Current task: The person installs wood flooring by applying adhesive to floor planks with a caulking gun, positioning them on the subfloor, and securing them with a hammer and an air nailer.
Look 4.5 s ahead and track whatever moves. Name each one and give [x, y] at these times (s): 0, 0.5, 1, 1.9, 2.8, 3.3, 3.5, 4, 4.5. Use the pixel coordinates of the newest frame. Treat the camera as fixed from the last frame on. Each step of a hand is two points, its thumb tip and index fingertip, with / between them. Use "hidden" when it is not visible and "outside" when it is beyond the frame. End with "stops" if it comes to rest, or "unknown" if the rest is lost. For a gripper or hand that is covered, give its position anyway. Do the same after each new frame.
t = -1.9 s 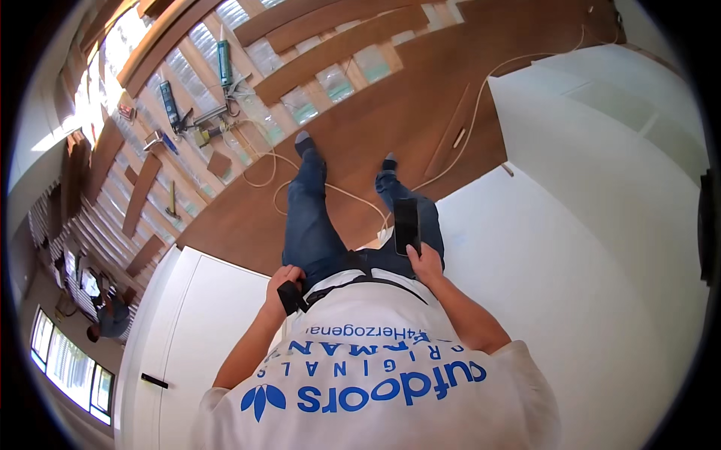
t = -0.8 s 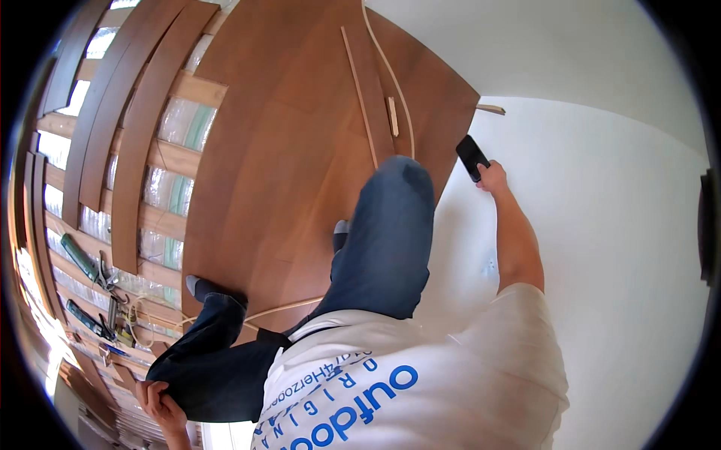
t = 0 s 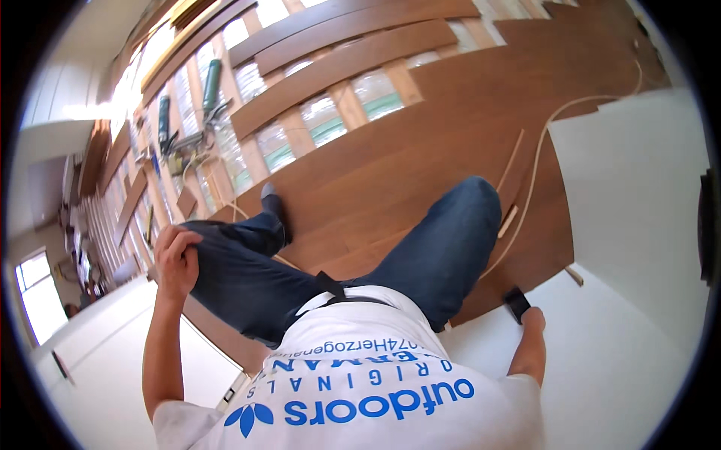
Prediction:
brown floor plank: [332, 70] [332, 70] [332, 70] [332, 70] [332, 70] [332, 70] [332, 70] [353, 84] [345, 113]
beige air hose: [231, 206] [231, 206] [231, 206] [231, 206] [235, 210] [203, 207] [209, 213] [180, 195] [180, 195]
left hand: [186, 243]/[194, 239] [171, 247]/[170, 240] [264, 193]/[261, 182] [213, 189]/[216, 176] [199, 170]/[205, 174] [183, 163]/[185, 168] [184, 162]/[180, 169] [278, 126]/[271, 95] [247, 182]/[251, 146]
right hand: [529, 314]/[531, 315] [522, 210]/[527, 210] [471, 196]/[483, 180] [414, 139]/[427, 121] [424, 151]/[415, 147] [420, 150]/[411, 146] [408, 151]/[398, 146] [416, 161]/[402, 151] [415, 167]/[401, 156]

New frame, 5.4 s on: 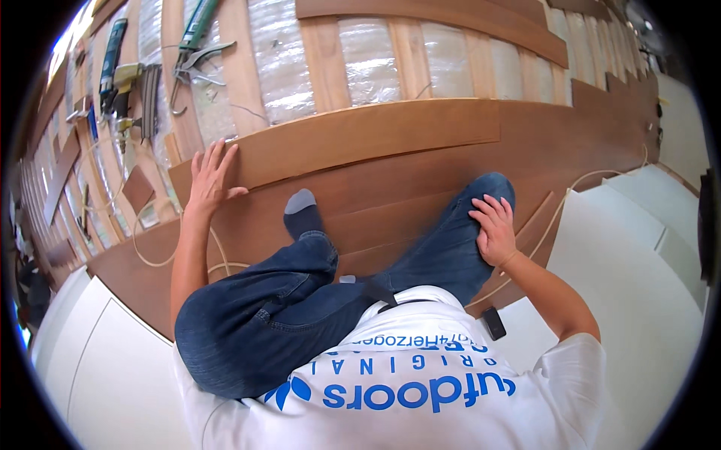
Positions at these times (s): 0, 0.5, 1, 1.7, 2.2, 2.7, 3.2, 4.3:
brown floor plank: [344, 137] [340, 131] [340, 131] [336, 136] [334, 136] [337, 128] [336, 141] [448, 69]
beige air hose: [158, 261] [181, 227] [161, 234] stops
left hand: [236, 195]/[237, 149] [192, 229]/[193, 227] [164, 207]/[156, 196] [184, 185]/[176, 191] [187, 196]/[170, 196] [173, 181]/[169, 178] [134, 182]/[147, 182] [280, 71]/[280, 78]
right hand: [484, 230]/[474, 214] [486, 228]/[475, 214] [484, 230]/[476, 217] [479, 225]/[469, 210] [478, 225]/[468, 210] [476, 223]/[467, 208] [382, 146]/[365, 149] [488, 71]/[477, 77]

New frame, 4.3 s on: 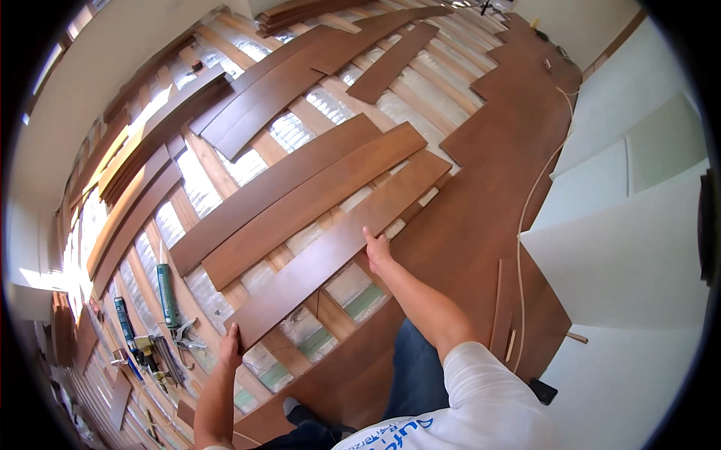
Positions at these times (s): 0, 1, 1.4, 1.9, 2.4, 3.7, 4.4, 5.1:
brown floor plank: [344, 242] [304, 224] stops
brown floor plank: [268, 103] [268, 103] [268, 103] [268, 103] [268, 103] [287, 121] [342, 184] [340, 195]
left hand: [233, 323]/[239, 324] [222, 251]/[213, 248] [210, 227]/[193, 225] [214, 229]/[196, 227] [214, 241]/[195, 235] stops
right hand: [364, 226]/[366, 231] [368, 234]/[373, 215] [373, 234]/[373, 218] [374, 231]/[375, 216] [378, 240]/[378, 220] [265, 148]/[270, 151] [322, 287]/[328, 287] [320, 288]/[327, 293]

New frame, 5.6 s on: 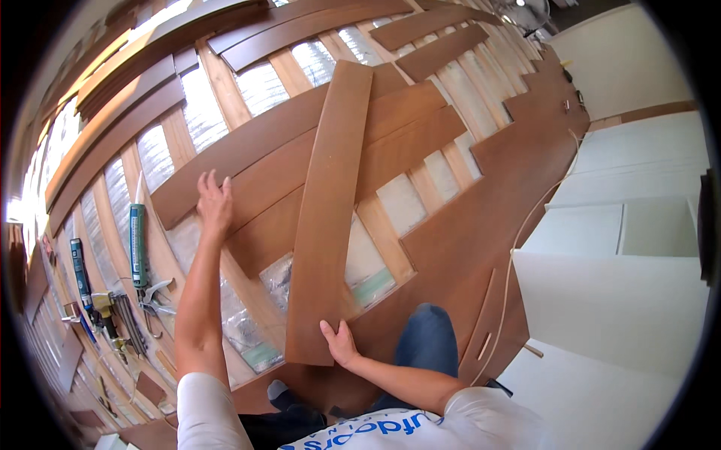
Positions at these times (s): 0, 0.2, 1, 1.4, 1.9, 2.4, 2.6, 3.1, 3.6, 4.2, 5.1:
brown floor plank: [329, 202] [287, 223] [295, 314] [301, 313] [293, 321] [288, 309] stops
left hand: [232, 184]/[220, 179] [267, 222]/[264, 235] [242, 334]/[235, 338] [247, 331]/[239, 335] [262, 367]/[262, 355] [263, 422]/[243, 416] [244, 427]/[226, 428] [247, 413]/[225, 422] [245, 411]/[223, 419] [245, 412]/[222, 421] [169, 328]/[155, 319]
right hand: [319, 323]/[324, 315] [273, 346]/[279, 338] [413, 314]/[416, 312] [416, 314]/[416, 311] [420, 314]/[419, 310] [430, 310]/[427, 306] [430, 311]/[427, 307] [414, 317]/[411, 311] [415, 320]/[412, 313] [378, 285]/[400, 276] [427, 307]/[439, 288]

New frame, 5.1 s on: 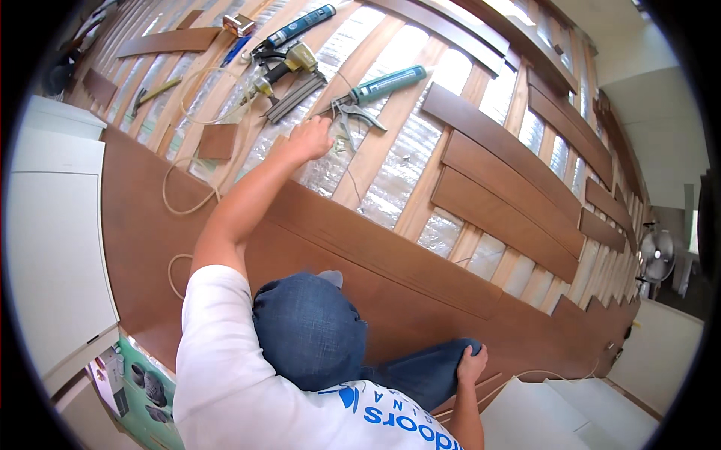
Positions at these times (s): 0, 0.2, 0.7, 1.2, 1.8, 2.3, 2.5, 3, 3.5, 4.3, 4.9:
brown floor plank: [377, 247] [377, 247] [377, 247] [377, 247] [377, 247] [377, 247] [377, 247] [377, 247] [383, 241] [380, 231] [424, 236]
caulking gun with teal and white cartridge: [381, 88] [383, 81] [373, 72] [436, 180] outside [570, 444] [568, 428] [540, 399] [531, 391] [528, 402] [534, 410]
left hand: [329, 142]/[324, 123] [362, 108]/[355, 85] [346, 87]/[339, 77] [430, 149]/[450, 113] [606, 403]/[629, 340] [605, 367]/[608, 346] [602, 344]/[596, 331] [469, 269]/[467, 249] [445, 271]/[439, 249] [432, 241]/[428, 228] [470, 240]/[447, 228]
right hand: [470, 347]/[484, 345] [466, 346]/[480, 344] [459, 336]/[474, 335] [455, 324]/[445, 287] outside/[496, 445] outside/[530, 439] outside/[514, 425] [498, 441]/[511, 426] [501, 440]/[510, 422] outside/[506, 437] outside/[509, 447]

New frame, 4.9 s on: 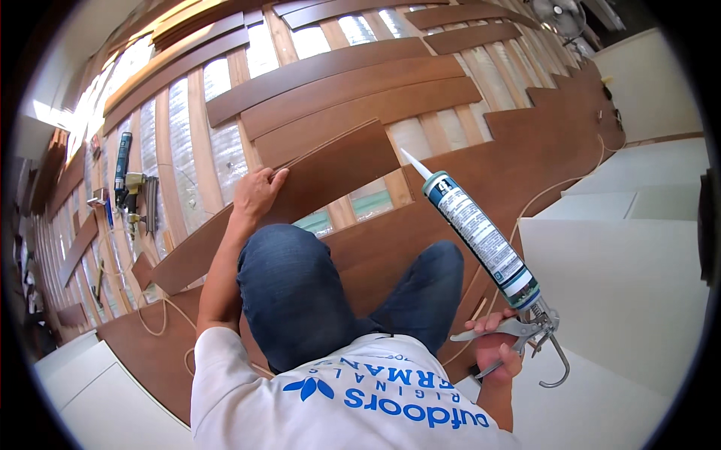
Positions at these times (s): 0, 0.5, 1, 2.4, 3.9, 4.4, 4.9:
brown floor plank: [287, 197] [256, 189] [259, 210] [239, 204] [131, 120] [131, 113] [127, 115]
caulking gun with teal and white cartridge: [488, 250] [502, 255] [497, 271] [519, 297] [644, 220] [609, 161] outside
left hand: [285, 172]/[271, 181] [204, 196]/[195, 211] [202, 216]/[195, 228] [182, 219]/[179, 228] [98, 118]/[141, 83] [100, 111]/[145, 76] [99, 114]/[147, 79]
right hand: [505, 350]/[509, 312] [525, 363]/[533, 324] [523, 366]/[531, 339] [594, 383]/[549, 374] [547, 411]/[583, 372] [510, 422]/[534, 399] [505, 416]/[526, 393]

